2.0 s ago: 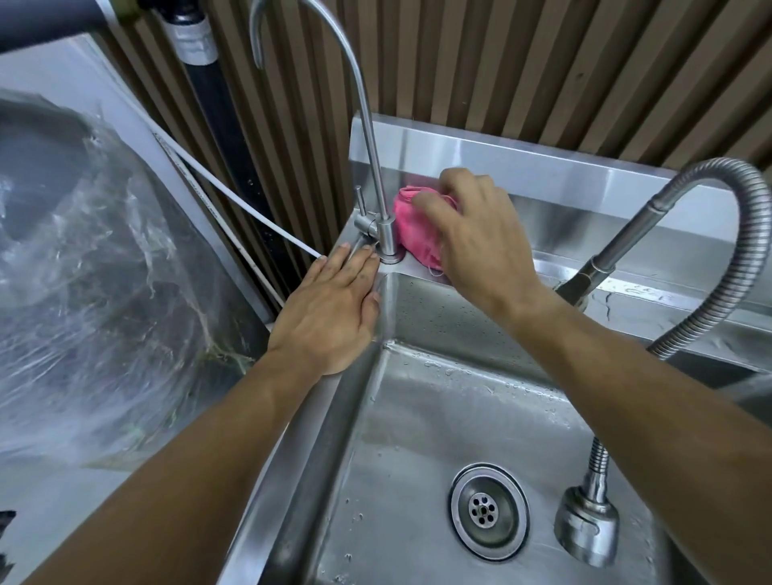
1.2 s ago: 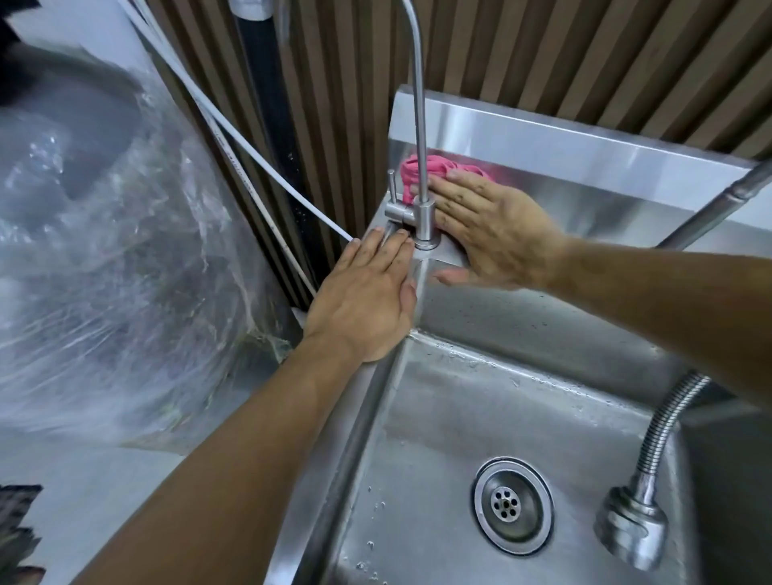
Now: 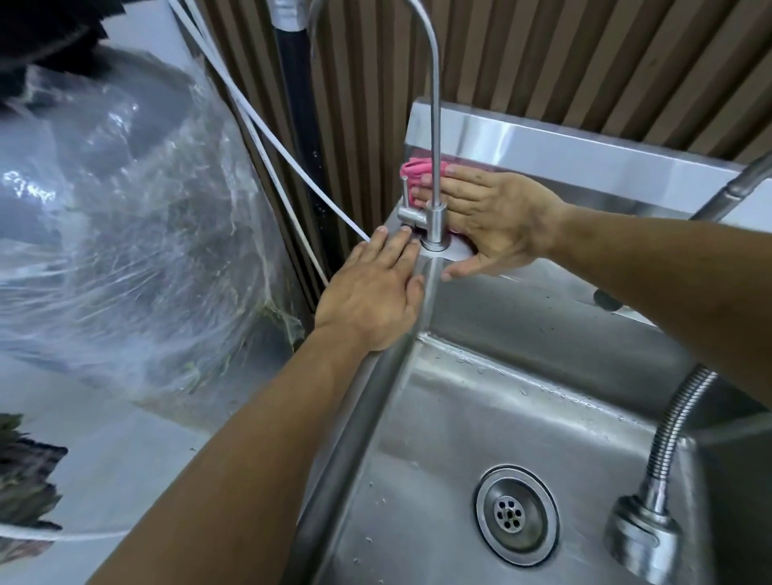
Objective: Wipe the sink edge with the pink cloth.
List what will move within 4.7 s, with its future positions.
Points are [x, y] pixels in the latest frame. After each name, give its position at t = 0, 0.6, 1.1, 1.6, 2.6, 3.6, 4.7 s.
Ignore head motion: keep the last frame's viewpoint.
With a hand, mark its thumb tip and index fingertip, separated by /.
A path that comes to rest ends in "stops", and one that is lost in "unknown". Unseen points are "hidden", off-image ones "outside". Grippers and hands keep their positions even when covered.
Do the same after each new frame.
pink cloth: [425, 179] [481, 204] [509, 240] [496, 236] [487, 227] [562, 244] [567, 255]
left hand: [419, 270]/[414, 231] [418, 277]/[416, 237] [422, 276]/[421, 239] [419, 279]/[420, 239] [422, 276]/[424, 240] [502, 268]/[513, 225] [504, 266]/[516, 223]
right hand: [436, 268]/[412, 192] [458, 284]/[469, 210] [497, 261]/[511, 225] [489, 253]/[515, 221] [466, 249]/[471, 223] [519, 261]/[570, 224] [525, 269]/[568, 237]

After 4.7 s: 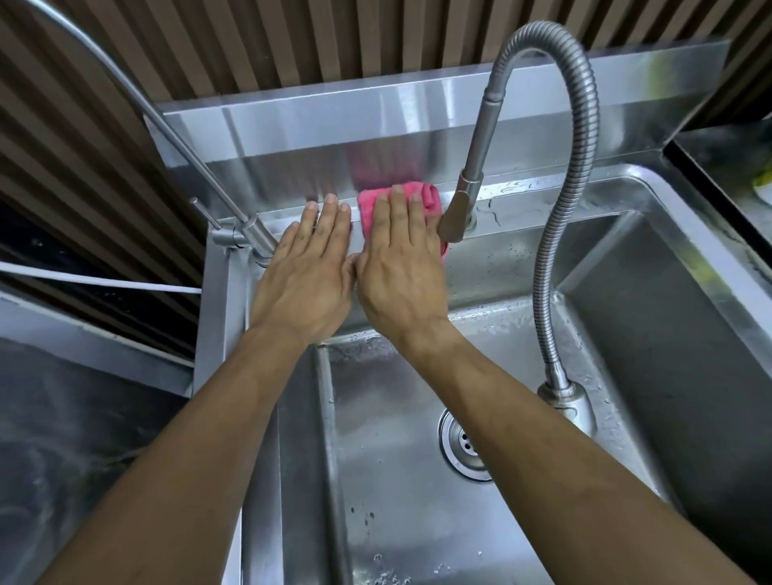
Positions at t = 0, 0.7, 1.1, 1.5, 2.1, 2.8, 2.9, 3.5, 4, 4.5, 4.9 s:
pink cloth: [398, 210] [403, 218] [434, 255] [749, 242] [490, 196] [511, 170] [519, 169] [515, 177] [513, 167] [504, 179] [494, 187]
left hand: [349, 249]/[338, 199] [354, 249]/[345, 202] [361, 252]/[351, 207] [389, 248]/[382, 198] [421, 229]/[411, 185] [423, 232]/[409, 192] [422, 231]/[407, 193] [416, 232]/[405, 193] [416, 234]/[401, 198] [415, 238]/[403, 197] [421, 239]/[404, 196]
right hand: [370, 241]/[390, 192] [384, 243]/[385, 204] [441, 276]/[426, 251] outside/[767, 200] [488, 224]/[494, 155] [490, 216]/[480, 167] [505, 219]/[485, 174] [507, 226]/[493, 180] [496, 219]/[477, 175] [497, 242]/[472, 184] [518, 229]/[491, 182]

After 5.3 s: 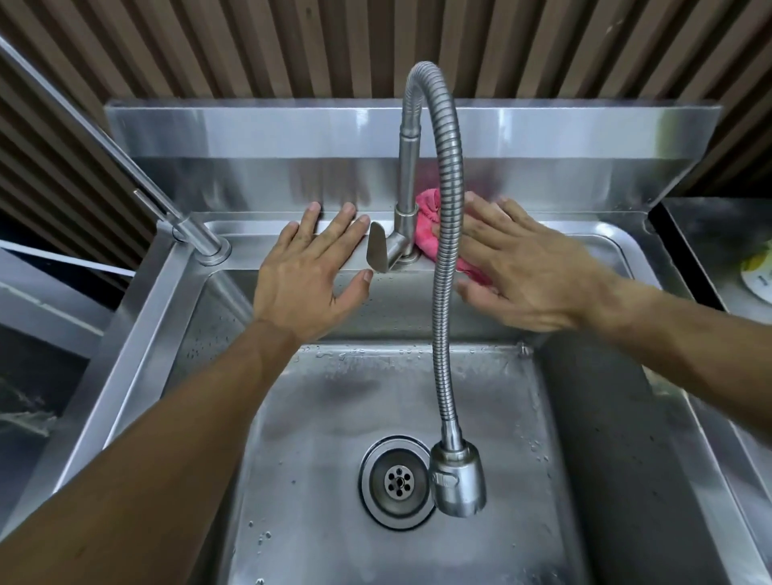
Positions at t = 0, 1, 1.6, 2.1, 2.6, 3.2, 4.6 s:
pink cloth: [434, 226] [436, 211] [432, 210] [429, 210] [469, 202] [521, 212] [488, 217]
left hand: [363, 268]/[358, 217] [363, 266]/[354, 216] [369, 281]/[350, 216] [365, 285]/[352, 218] [354, 262]/[365, 216] [365, 260]/[372, 221] [366, 263]/[371, 221]

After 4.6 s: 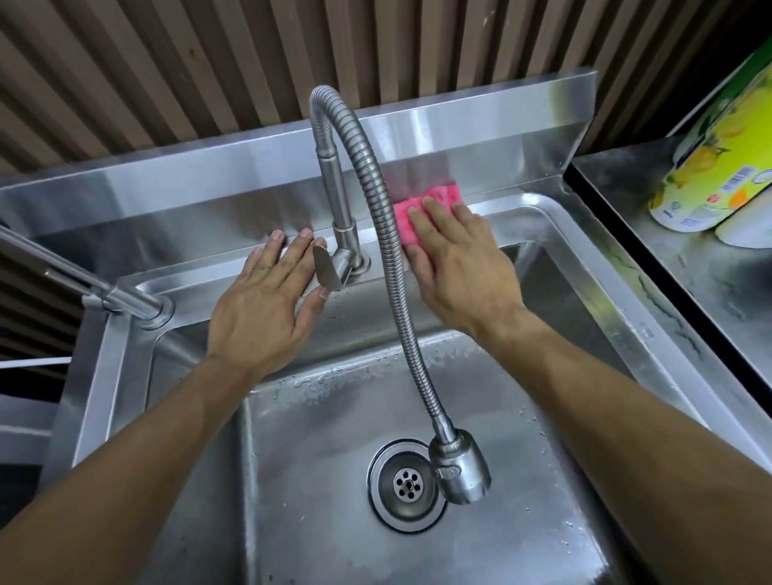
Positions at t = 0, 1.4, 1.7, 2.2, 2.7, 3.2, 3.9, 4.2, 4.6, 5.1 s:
pink cloth: [426, 211] [485, 213] [478, 215] [509, 159] [538, 181] [531, 184] [526, 192] [502, 194] [512, 190] [519, 188]
left hand: [320, 283]/[315, 240] [446, 249]/[433, 199] [445, 247]/[433, 210] [444, 246]/[431, 210] [444, 245]/[431, 208] [444, 246]/[431, 211] [445, 246]/[432, 211] [445, 245]/[434, 211] [436, 274]/[425, 235] [542, 233]/[519, 196]
right hand: [415, 242]/[421, 205] [478, 225]/[466, 215] [466, 235]/[470, 203] [499, 181]/[507, 155] [518, 198]/[538, 167] [517, 205]/[528, 173] [503, 212]/[519, 180] [485, 220]/[495, 188] [497, 212]/[506, 181] [501, 227]/[508, 183]

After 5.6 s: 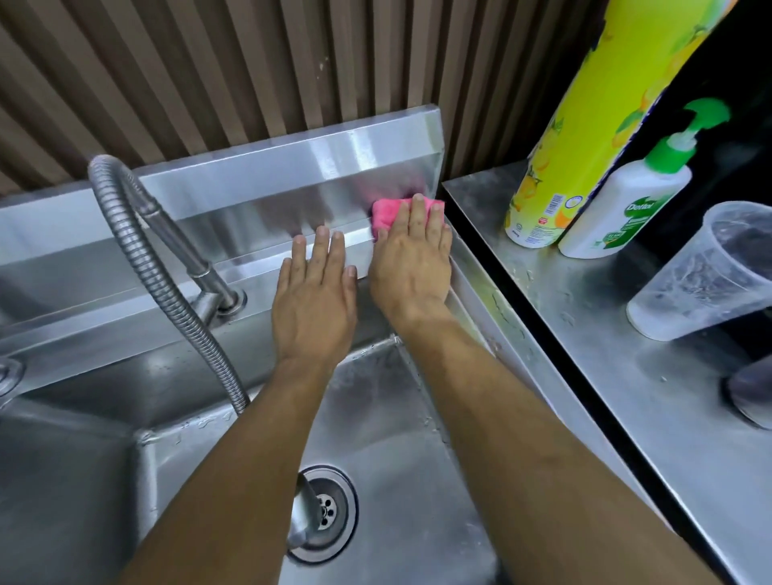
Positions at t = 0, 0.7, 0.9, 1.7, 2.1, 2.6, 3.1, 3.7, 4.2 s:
pink cloth: [403, 213] [407, 216] [418, 221] [437, 249] [460, 283] [500, 334] [515, 356] [560, 415] [600, 470]
left hand: [345, 269]/[332, 235] [358, 274]/[354, 237] [375, 253]/[378, 217] [386, 254]/[383, 222] [388, 255]/[384, 223] [437, 264]/[447, 233] [452, 295]/[473, 255] [467, 301]/[487, 261] [500, 334]/[526, 303]
right hand: [386, 236]/[412, 200] [395, 233]/[414, 202] [411, 240]/[426, 209] [423, 271]/[445, 239] [449, 315]/[466, 275] [488, 366]/[510, 321] [495, 392]/[514, 346] [546, 459]/[563, 402] [579, 510]/[599, 448]

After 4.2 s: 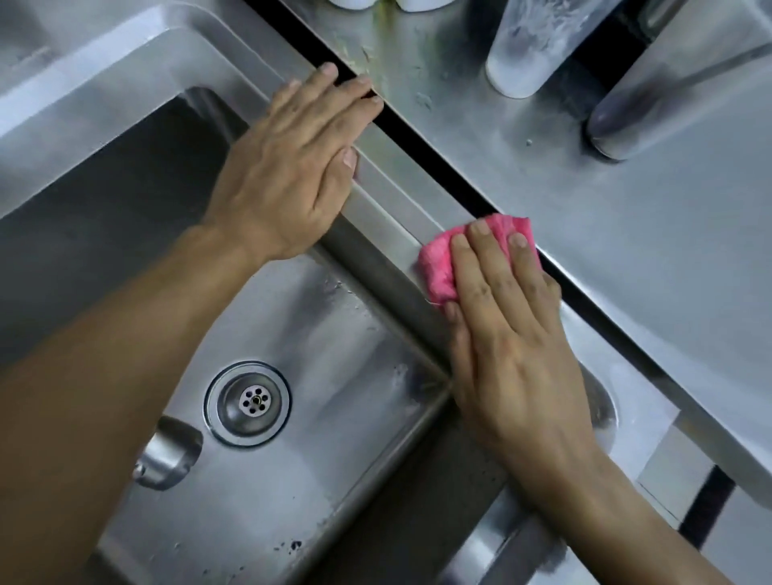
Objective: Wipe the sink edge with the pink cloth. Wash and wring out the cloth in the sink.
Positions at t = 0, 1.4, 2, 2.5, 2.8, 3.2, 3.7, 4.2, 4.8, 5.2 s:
pink cloth: [473, 256] [604, 414] [592, 390] [589, 437] [487, 564] [453, 542] [235, 540] [78, 551] [120, 519] [124, 543]
left hand: [344, 144]/[366, 92] [449, 273]/[476, 208] [518, 336]/[529, 265] [510, 340]/[522, 268] [516, 346]/[522, 271] [360, 467]/[387, 395] outside/[22, 537] outside outside [19, 411]/outside
right hand: [459, 301]/[470, 234] [620, 468]/[585, 394] [608, 427]/[580, 371] [576, 485]/[566, 420] outside/[474, 561] [460, 527]/[413, 516] [220, 530]/[180, 531] [55, 535]/[5, 558] [92, 505]/[35, 528] [107, 520]/[17, 564]

